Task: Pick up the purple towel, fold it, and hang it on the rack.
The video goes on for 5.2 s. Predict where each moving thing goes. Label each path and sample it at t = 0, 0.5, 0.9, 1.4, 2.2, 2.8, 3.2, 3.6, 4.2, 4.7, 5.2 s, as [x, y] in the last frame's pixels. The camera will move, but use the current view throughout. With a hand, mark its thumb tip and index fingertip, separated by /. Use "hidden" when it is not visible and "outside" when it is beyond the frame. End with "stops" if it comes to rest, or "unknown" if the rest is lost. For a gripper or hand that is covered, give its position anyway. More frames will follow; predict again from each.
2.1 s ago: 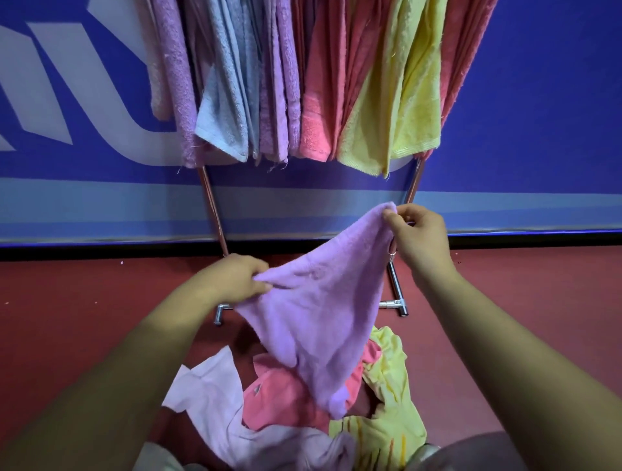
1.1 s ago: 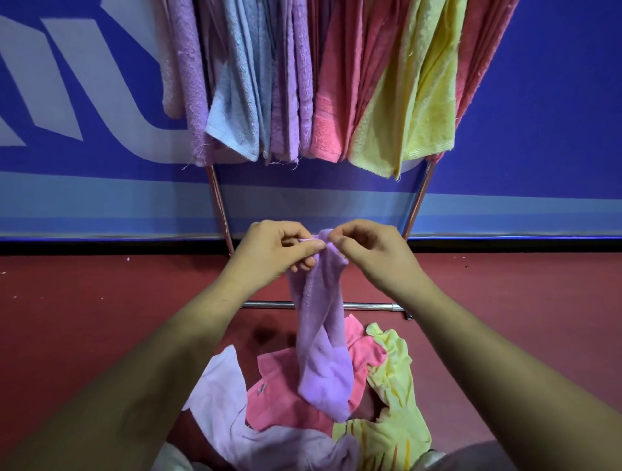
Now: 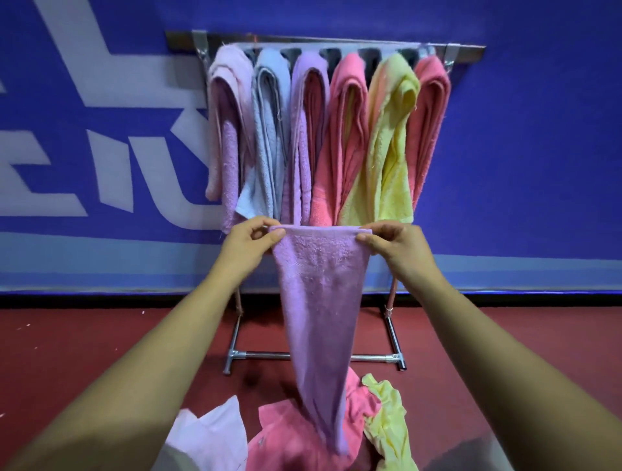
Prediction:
purple towel: [322, 320] [334, 201] [326, 250] [333, 261] [337, 281] [305, 276] [331, 283] [337, 273] [323, 274] [325, 260] [329, 269]
left hand: [281, 235]/[281, 231] [290, 28]/[288, 16] [283, 76]/[287, 80] [299, 123]/[319, 110] [358, 112]/[348, 118] [353, 79]/[342, 94] [330, 142]/[311, 148] [339, 84]/[316, 90] [350, 78]/[344, 83] [329, 219]/[326, 207] [343, 174]/[341, 159]
right hand: [359, 237]/[359, 237] [429, 21]/[423, 18] [406, 100]/[408, 102] [409, 101]/[414, 106] [362, 117]/[358, 120] [350, 81]/[331, 91] [363, 107]/[356, 112] [386, 75]/[377, 81] [355, 87]/[350, 80] [366, 61]/[357, 52] [357, 109]/[348, 115]

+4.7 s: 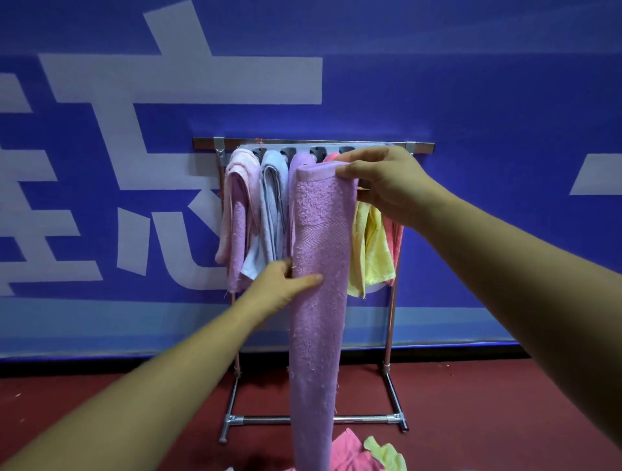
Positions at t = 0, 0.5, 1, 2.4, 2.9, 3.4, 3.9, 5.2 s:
purple towel: [318, 311] [321, 318] [316, 292] [332, 297] [321, 313] [336, 304] [321, 306] [395, 209]
left hand: [320, 278]/[318, 269] [329, 246]/[327, 234] [308, 205]/[307, 198] [319, 243]/[325, 240] [320, 236]/[324, 231] [324, 240]/[329, 236] [343, 231]/[359, 224] [386, 159]/[388, 160]
right hand: [340, 175]/[333, 168] [337, 199]/[332, 203] [316, 264]/[317, 263] [331, 232]/[332, 236] [335, 251]/[332, 249] [341, 241]/[347, 251] [350, 217]/[334, 231] [407, 154]/[415, 153]

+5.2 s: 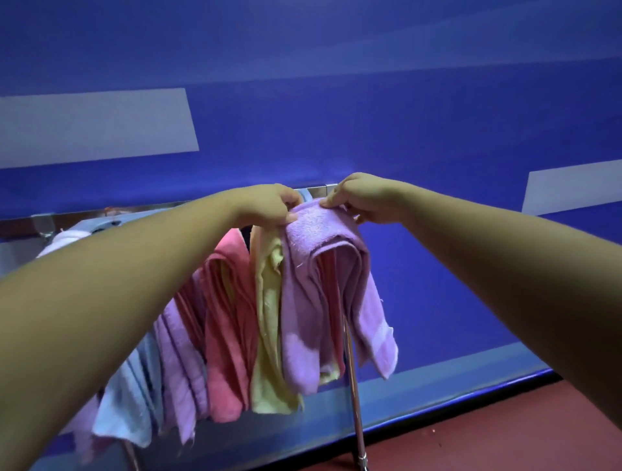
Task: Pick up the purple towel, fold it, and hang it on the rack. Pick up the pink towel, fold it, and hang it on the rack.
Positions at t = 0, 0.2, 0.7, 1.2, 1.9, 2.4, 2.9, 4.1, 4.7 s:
purple towel: [326, 277] [317, 270] [312, 288] [306, 298] [281, 380] stops
left hand: [294, 219]/[297, 221] [289, 206]/[296, 204] [298, 215]/[298, 206] [290, 263]/[295, 255] outside outside outside outside outside
right hand: [322, 208]/[331, 205] [312, 197]/[322, 197] [321, 207]/[319, 210] [333, 241]/[333, 245] outside outside outside outside outside

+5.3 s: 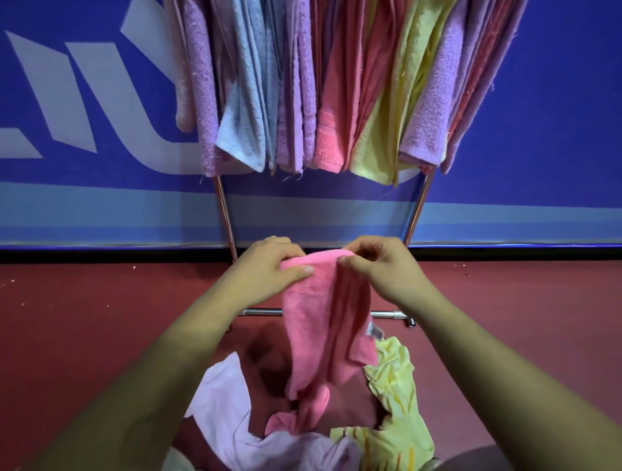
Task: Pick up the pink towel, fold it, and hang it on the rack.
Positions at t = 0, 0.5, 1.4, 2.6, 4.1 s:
pink towel with white label: [324, 330] [322, 326] [311, 341] [318, 324] [313, 322]
left hand: [309, 269]/[302, 268] [283, 226]/[288, 236] [325, 278]/[324, 277] [284, 241]/[288, 246] [277, 237]/[281, 227]
right hand: [342, 257]/[343, 262] [350, 287]/[357, 289] [343, 261]/[336, 251] [357, 280]/[369, 275] [362, 254]/[372, 255]

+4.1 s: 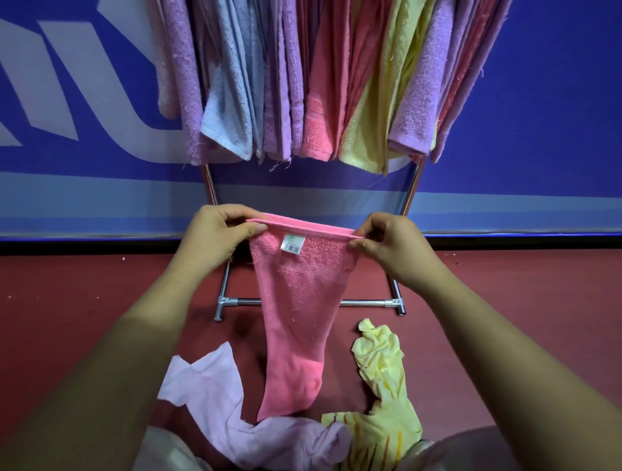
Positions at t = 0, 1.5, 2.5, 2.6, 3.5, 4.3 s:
pink towel with white label: [298, 311] [369, 196] [346, 139] [336, 145] [351, 192] [318, 199]
left hand: [263, 227]/[267, 217] outside outside outside outside outside
right hand: [350, 244]/[359, 245] outside outside outside outside outside

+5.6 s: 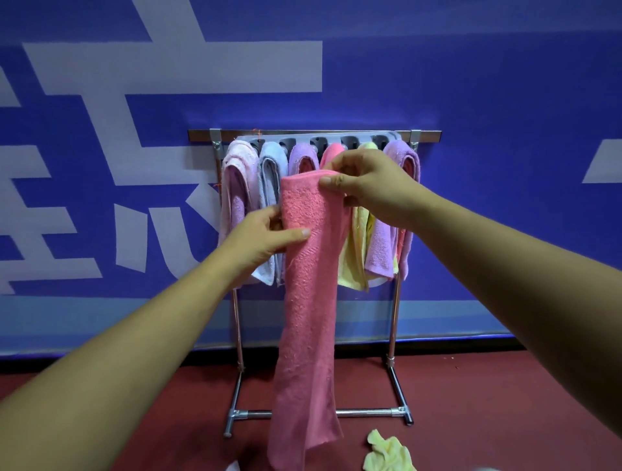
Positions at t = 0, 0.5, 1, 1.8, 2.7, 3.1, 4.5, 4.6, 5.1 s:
pink towel with white label: [309, 316] [315, 316] [291, 318] [313, 317] [316, 309] [318, 338] [337, 339] [329, 338] [313, 336]
left hand: [309, 232]/[308, 214] [317, 312]/[314, 300] [288, 296]/[291, 278] [312, 279]/[319, 263] [309, 287]/[308, 284] [299, 252]/[308, 250] [326, 246]/[323, 235] [330, 245]/[323, 236] [300, 246]/[301, 235]
right hand: [320, 180]/[323, 184] [317, 169]/[315, 173] [364, 207]/[368, 209] [309, 259]/[312, 263] [340, 241]/[346, 245] [348, 309]/[346, 311] [322, 233]/[314, 228] [323, 234]/[314, 227] [331, 240]/[330, 231]

